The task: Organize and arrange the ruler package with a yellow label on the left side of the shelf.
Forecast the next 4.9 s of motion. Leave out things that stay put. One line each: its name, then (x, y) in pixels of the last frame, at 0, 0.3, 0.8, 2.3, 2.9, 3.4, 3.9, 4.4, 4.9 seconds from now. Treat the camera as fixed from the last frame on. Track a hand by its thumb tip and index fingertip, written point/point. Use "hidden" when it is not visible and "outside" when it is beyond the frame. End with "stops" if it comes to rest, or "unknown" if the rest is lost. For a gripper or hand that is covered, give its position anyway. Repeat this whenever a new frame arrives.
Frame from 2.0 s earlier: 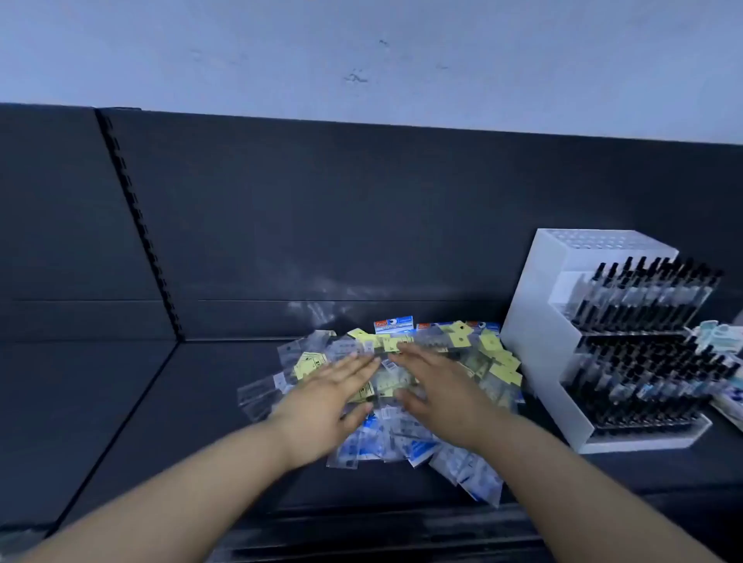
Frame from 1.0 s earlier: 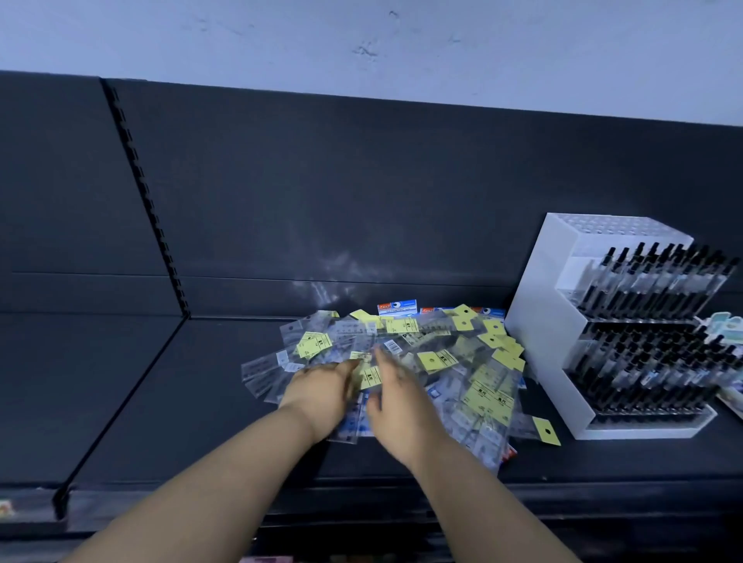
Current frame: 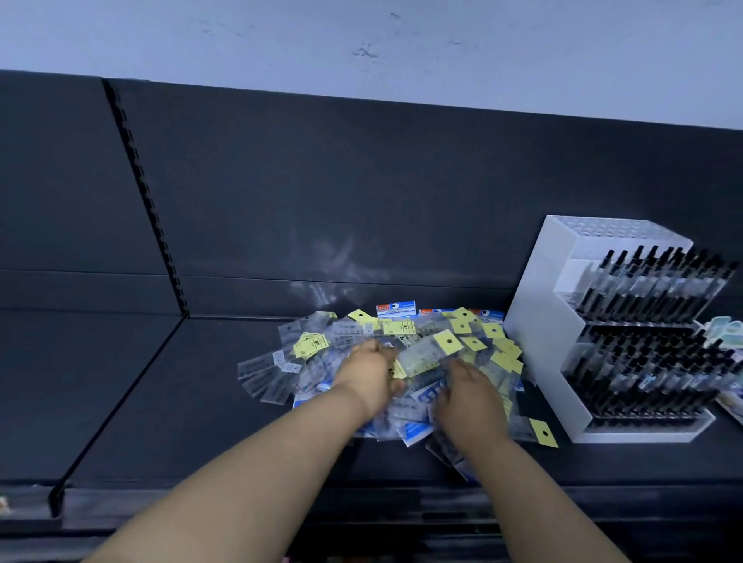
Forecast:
bundle of yellow-label ruler packages: (420, 355) (407, 375) (400, 378) (377, 390) (379, 398) (378, 387) (311, 357) (300, 359) (298, 357)
left hand: (403, 381)/(395, 345) (394, 382)/(383, 351) (388, 390)/(365, 380) (308, 397)/(339, 369) (318, 398)/(347, 371) (330, 387)/(345, 370) (281, 365)/(288, 343) (270, 364)/(275, 355) (272, 367)/(278, 343)
right hand: (444, 387)/(447, 355) (466, 383)/(470, 355) (405, 382)/(396, 356) (407, 336)/(397, 336) (394, 379)/(398, 371) (382, 370)/(397, 381) (323, 342)/(325, 341) (312, 345)/(313, 338) (318, 352)/(319, 342)

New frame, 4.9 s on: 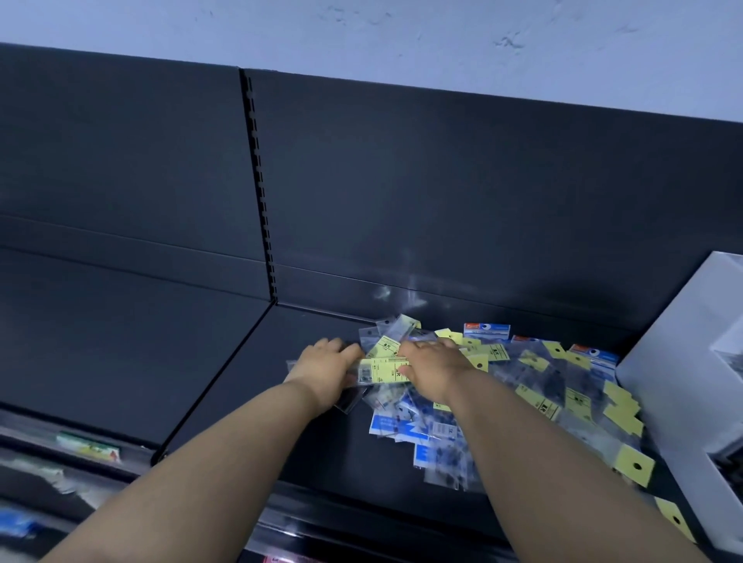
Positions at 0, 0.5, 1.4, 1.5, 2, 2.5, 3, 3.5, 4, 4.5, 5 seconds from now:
bundle of yellow-label ruler packages: (385, 370) (386, 382) (74, 371) outside outside outside outside outside hidden hidden hidden
left hand: (354, 373)/(362, 348) (316, 388)/(322, 357) (30, 379)/(63, 326) outside outside outside outside outside outside/(21, 397) (229, 538)/(289, 492) (446, 468)/(489, 436)
right hand: (403, 366)/(404, 355) (445, 386)/(399, 353) (84, 382)/(85, 337) outside/(2, 332) outside outside outside outside outside/(32, 449) outside (472, 495)/(524, 466)

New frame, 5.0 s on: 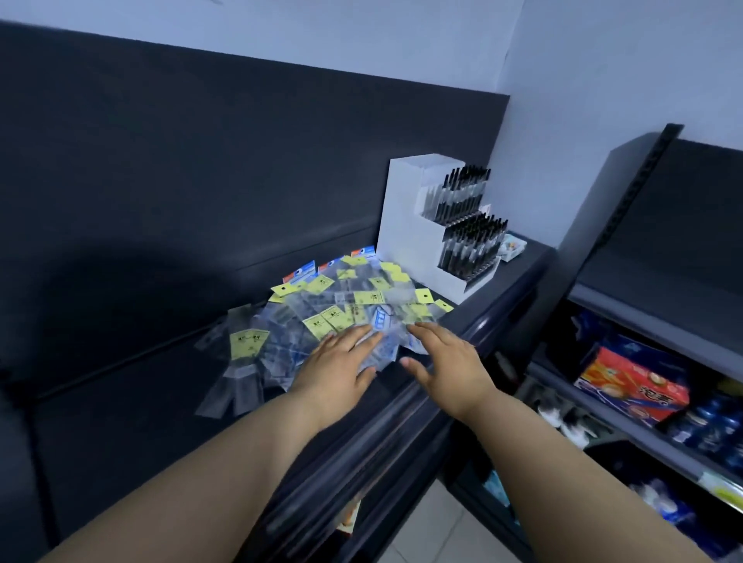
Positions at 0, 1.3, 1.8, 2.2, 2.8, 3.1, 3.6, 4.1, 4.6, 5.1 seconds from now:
bundle of yellow-label ruler packages: hidden (300, 277) (274, 286) (290, 281) (308, 303) (238, 297) (246, 326) (237, 346) (251, 338) (192, 340)
yellow-label ruler package: hidden (326, 276) (326, 276) (339, 248) (330, 255) (347, 233) hidden hidden hidden hidden
left hand: (376, 359)/(382, 320) (290, 306)/(297, 305) (276, 310)/(275, 303) (293, 303)/(299, 299) (300, 323)/(302, 312) (236, 316)/(238, 306) (251, 343)/(248, 329) (229, 358)/(218, 359) (248, 353)/(233, 350) (196, 365)/(193, 352)
right hand: (400, 357)/(406, 320) (349, 287)/(337, 270) (325, 315)/(331, 302) (331, 284)/(334, 287) (332, 253)/(331, 263) (348, 231)/(346, 238) (260, 311)/(245, 312) (281, 348)/(255, 346) (282, 351)/(252, 343) (293, 438)/(267, 404)

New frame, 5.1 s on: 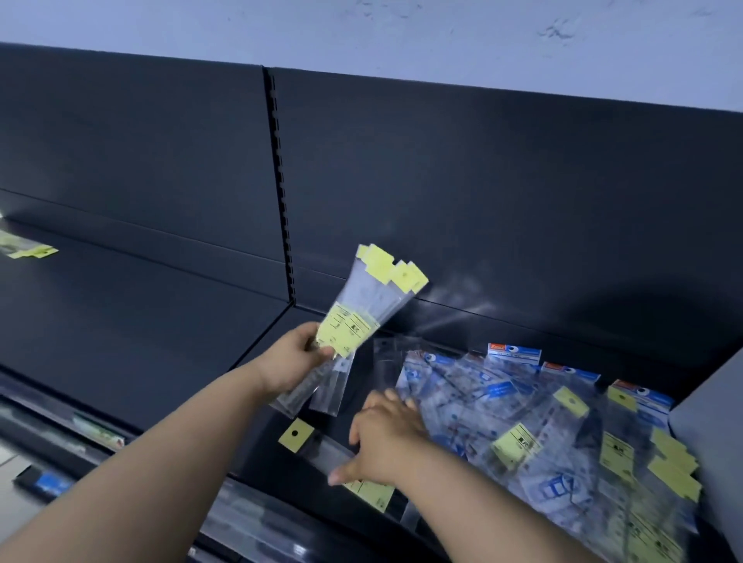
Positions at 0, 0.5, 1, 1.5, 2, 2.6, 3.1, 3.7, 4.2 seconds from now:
bundle of yellow-label ruler packages: (345, 330) (317, 265) (426, 333) (466, 328) (471, 358) (348, 351) (46, 319) outside outside
yellow-label ruler package: (367, 485) (388, 383) hidden hidden hidden hidden hidden hidden hidden
left hand: (332, 349)/(339, 339) (318, 295)/(329, 281) (412, 371)/(414, 319) (479, 379)/(472, 341) (460, 400)/(452, 335) (306, 346)/(316, 315) outside outside outside
right hand: (329, 475)/(356, 430) (386, 346)/(385, 350) (422, 321)/(423, 318) (429, 320)/(476, 294) (478, 327)/(494, 323) (399, 350)/(397, 339) (100, 325)/(95, 317) outside outside/(12, 237)

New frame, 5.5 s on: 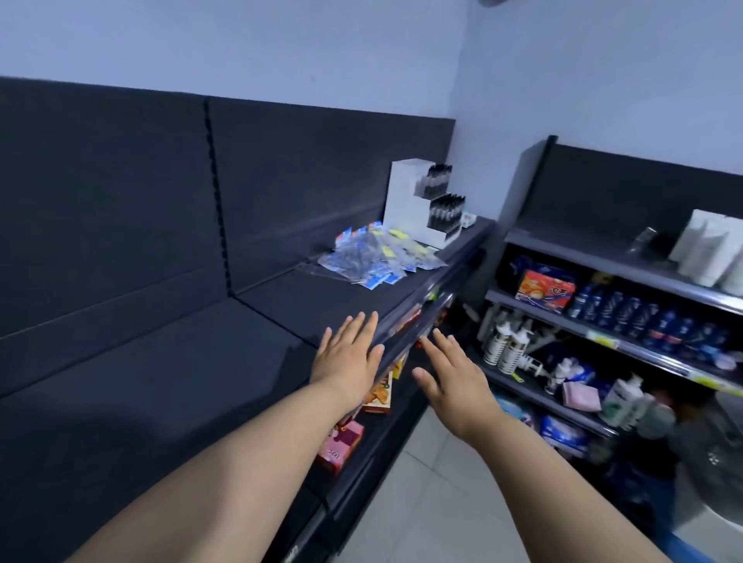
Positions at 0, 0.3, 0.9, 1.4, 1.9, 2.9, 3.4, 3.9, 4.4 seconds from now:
bundle of yellow-label ruler packages: hidden hidden (391, 250) (384, 256) (374, 240) (382, 238) (392, 240) (401, 240) (383, 237)
left hand: (379, 339)/(373, 305) (410, 304)/(405, 281) (396, 256)/(387, 245) (381, 244)/(374, 243) (370, 232)/(369, 238) (380, 233)/(379, 232) (390, 238)/(391, 237) (401, 230)/(401, 232) (382, 235)/(384, 230)
right hand: (413, 365)/(421, 331) (431, 324)/(435, 301) (436, 253)/(441, 248) (401, 249)/(409, 250) (393, 249)/(395, 247) (401, 224)/(400, 232) (411, 236)/(411, 239) (391, 221)/(388, 221) (397, 246)/(404, 245)

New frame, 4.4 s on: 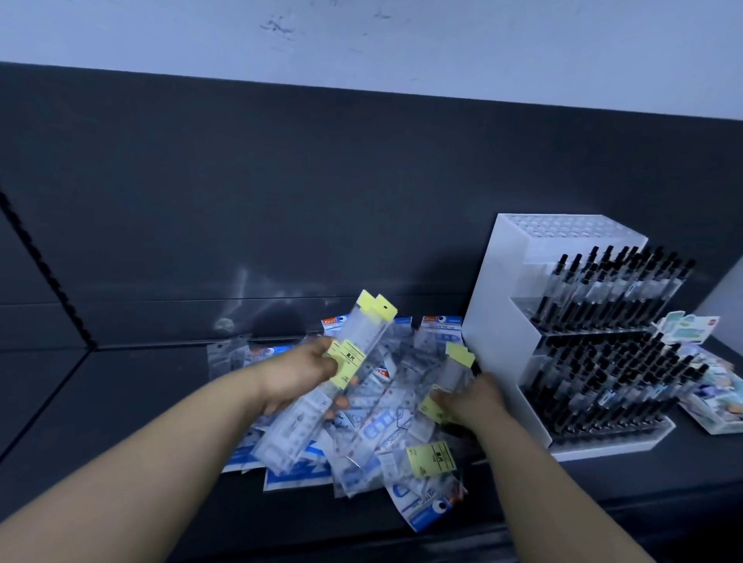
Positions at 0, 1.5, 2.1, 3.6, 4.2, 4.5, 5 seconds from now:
bundle of yellow-label ruler packages: (339, 369) (350, 375) (355, 377) (347, 413) (321, 355) (324, 368) (355, 359)
yellow-label ruler package: hidden hidden hidden hidden (440, 406) (445, 395) (386, 342)
left hand: (337, 366)/(353, 356) (344, 385)/(362, 365) (347, 379)/(367, 366) (314, 411)/(355, 374) (315, 374)/(328, 349) (316, 376)/(331, 362) (342, 363)/(363, 346)
right hand: (424, 389)/(464, 391) (442, 420)/(471, 392) (429, 449)/(419, 409) (384, 349)/(394, 336) (417, 390)/(443, 373) (438, 381)/(446, 387) (366, 348)/(371, 350)

